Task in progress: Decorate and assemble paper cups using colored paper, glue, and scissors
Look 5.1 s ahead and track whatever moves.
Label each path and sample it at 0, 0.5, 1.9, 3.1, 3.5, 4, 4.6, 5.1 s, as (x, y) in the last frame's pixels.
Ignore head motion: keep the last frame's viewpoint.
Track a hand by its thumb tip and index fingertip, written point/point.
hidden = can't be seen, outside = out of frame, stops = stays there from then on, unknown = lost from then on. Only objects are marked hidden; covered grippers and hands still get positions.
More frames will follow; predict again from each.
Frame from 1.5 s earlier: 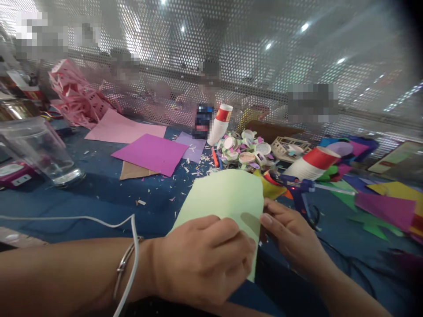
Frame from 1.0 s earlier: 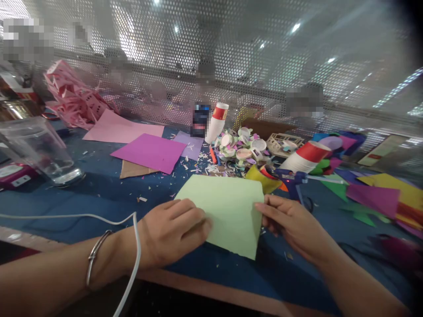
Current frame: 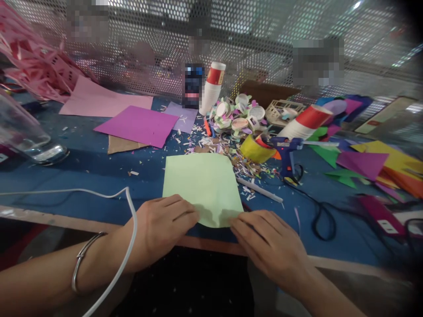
light green paper sheet: (202, 188) (207, 192) stops
left hand: (191, 220)/(200, 220) (188, 229)/(199, 227) (178, 207)/(170, 218) (177, 213)/(168, 220) (175, 212)/(168, 221) (176, 212)/(168, 221) (172, 212)/(191, 213) (182, 227)/(209, 229)
right hand: (242, 232)/(230, 224) (243, 242)/(230, 235) (246, 225)/(252, 237) (244, 230)/(246, 238) (247, 231)/(249, 242) (245, 233)/(249, 244) (248, 236)/(236, 228) (250, 241)/(218, 232)

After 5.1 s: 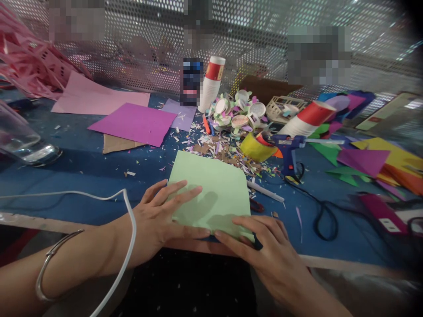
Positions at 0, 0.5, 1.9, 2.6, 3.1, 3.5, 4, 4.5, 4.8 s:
light green paper sheet: (210, 194) (210, 193) (208, 202) (209, 202) (205, 188) (198, 182) (196, 171) (170, 176) (187, 178)
small dark red scissors: (256, 207) (256, 207) (256, 207) (256, 207) (256, 207) (256, 207) (256, 207) (242, 193) (247, 189)
left hand: (182, 229)/(209, 232) (186, 234)/(213, 233) (129, 236)/(157, 219) (160, 218)/(163, 210) (164, 207)/(166, 193) (175, 206)/(182, 185) (219, 146)/(217, 140) (168, 118)/(175, 131) (163, 141)/(169, 142)

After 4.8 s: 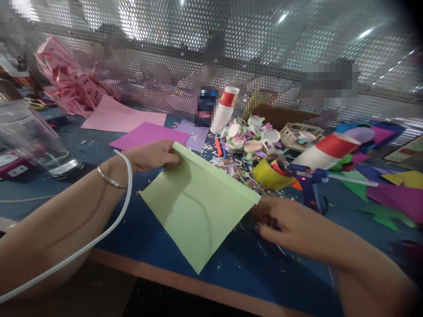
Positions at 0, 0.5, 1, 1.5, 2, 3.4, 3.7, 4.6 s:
light green paper sheet: (197, 203) (154, 199) (154, 219) (147, 229) (142, 215) (183, 216) (181, 206) (175, 207)
small dark red scissors: (263, 225) (254, 210) (245, 212) (235, 209) (235, 215) (257, 218) (255, 218) (248, 248)
left hand: (177, 164)/(182, 166) (167, 159)/(172, 157) (183, 177)/(191, 168) (196, 263)/(194, 229) (162, 254)/(188, 231) (166, 257)/(188, 233) (209, 253)/(205, 239) (199, 244)/(196, 238)
right hand: (262, 225)/(263, 229) (254, 201)/(255, 211) (241, 208)/(245, 215) (231, 208)/(234, 213) (229, 202)/(233, 207) (242, 199)/(250, 198) (239, 204)/(243, 197) (247, 257)/(237, 243)

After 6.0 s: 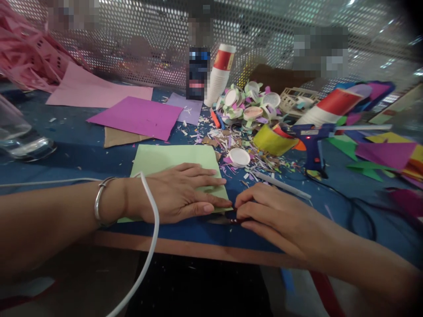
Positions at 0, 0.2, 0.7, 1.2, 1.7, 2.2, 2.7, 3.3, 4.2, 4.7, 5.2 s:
small dark red scissors: (231, 216) (225, 217) (211, 219) (201, 220) (198, 222) (186, 223) (171, 225) (153, 229) (155, 231) (143, 232) (120, 239)
left hand: (213, 211)/(231, 205) (213, 211)/(229, 205) (212, 209)/(222, 207) (213, 207)/(220, 202) (195, 209)/(215, 191) (195, 209)/(212, 192) (193, 208)/(213, 189) (186, 210)/(213, 189) (168, 209)/(188, 184) (167, 210)/(188, 186) (160, 220)/(187, 187)
right hand: (245, 219)/(238, 224) (239, 220)/(231, 226) (224, 220)/(216, 227) (212, 222)/(207, 229) (211, 221)/(202, 228) (199, 225)/(194, 234) (185, 224)/(181, 236) (173, 225)/(161, 235) (171, 230)/(165, 239) (157, 235)/(156, 245) (136, 241)/(135, 246)

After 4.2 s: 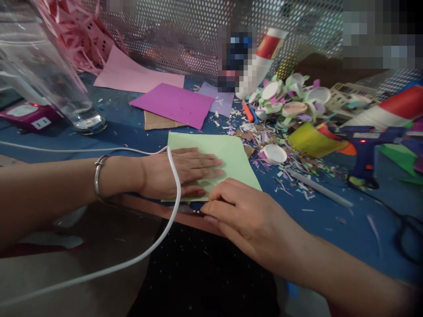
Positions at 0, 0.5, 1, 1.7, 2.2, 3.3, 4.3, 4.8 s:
small dark red scissors: (197, 209) (187, 208) (167, 210) (296, 191) (295, 177) hidden (305, 167) (300, 173)
light green paper strip: hidden hidden hidden (255, 189) (259, 173) (256, 171) (255, 144) (269, 157)
left hand: (205, 193)/(223, 173) (205, 193)/(223, 174) (198, 201)/(223, 175) (219, 190)/(228, 183) (237, 175)/(245, 174) (243, 174)/(243, 175) (272, 134)/(270, 135) (299, 146)/(281, 150)
right hand: (215, 210)/(204, 218) (203, 211)/(197, 221) (182, 213)/(177, 218) (307, 195)/(298, 194) (286, 171)/(282, 175) (276, 173)/(265, 176) (293, 159)/(288, 150) (281, 174)/(262, 168)

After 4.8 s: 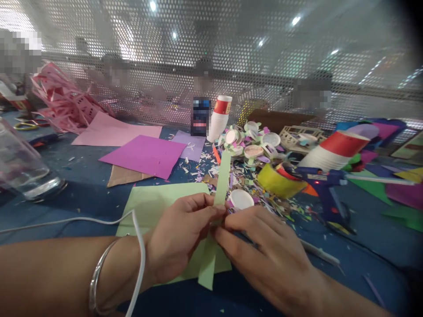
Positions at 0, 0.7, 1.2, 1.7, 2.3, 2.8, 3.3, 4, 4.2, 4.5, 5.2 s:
small dark red scissors: (258, 232) (255, 246) stops
light green paper strip: (216, 220) (228, 205) (231, 213) (233, 217) (234, 219) (234, 219) (236, 229) (240, 242) (239, 242) (239, 245) (241, 249)
left hand: (239, 208)/(226, 212) (224, 222)/(228, 241) (240, 242)/(226, 254) (233, 230)/(220, 240) (228, 238)/(215, 243) (226, 239)/(216, 244) (227, 243)/(219, 250) (233, 270)/(232, 270) (231, 276)/(238, 278) (237, 301)/(249, 289) (246, 239)/(226, 245)
right hand: (232, 240)/(212, 234) (232, 210)/(234, 220) (234, 208)/(239, 213) (234, 208)/(240, 201) (236, 207)/(240, 190) (235, 208)/(234, 193) (240, 205)/(237, 205) (240, 210)/(241, 218) stops

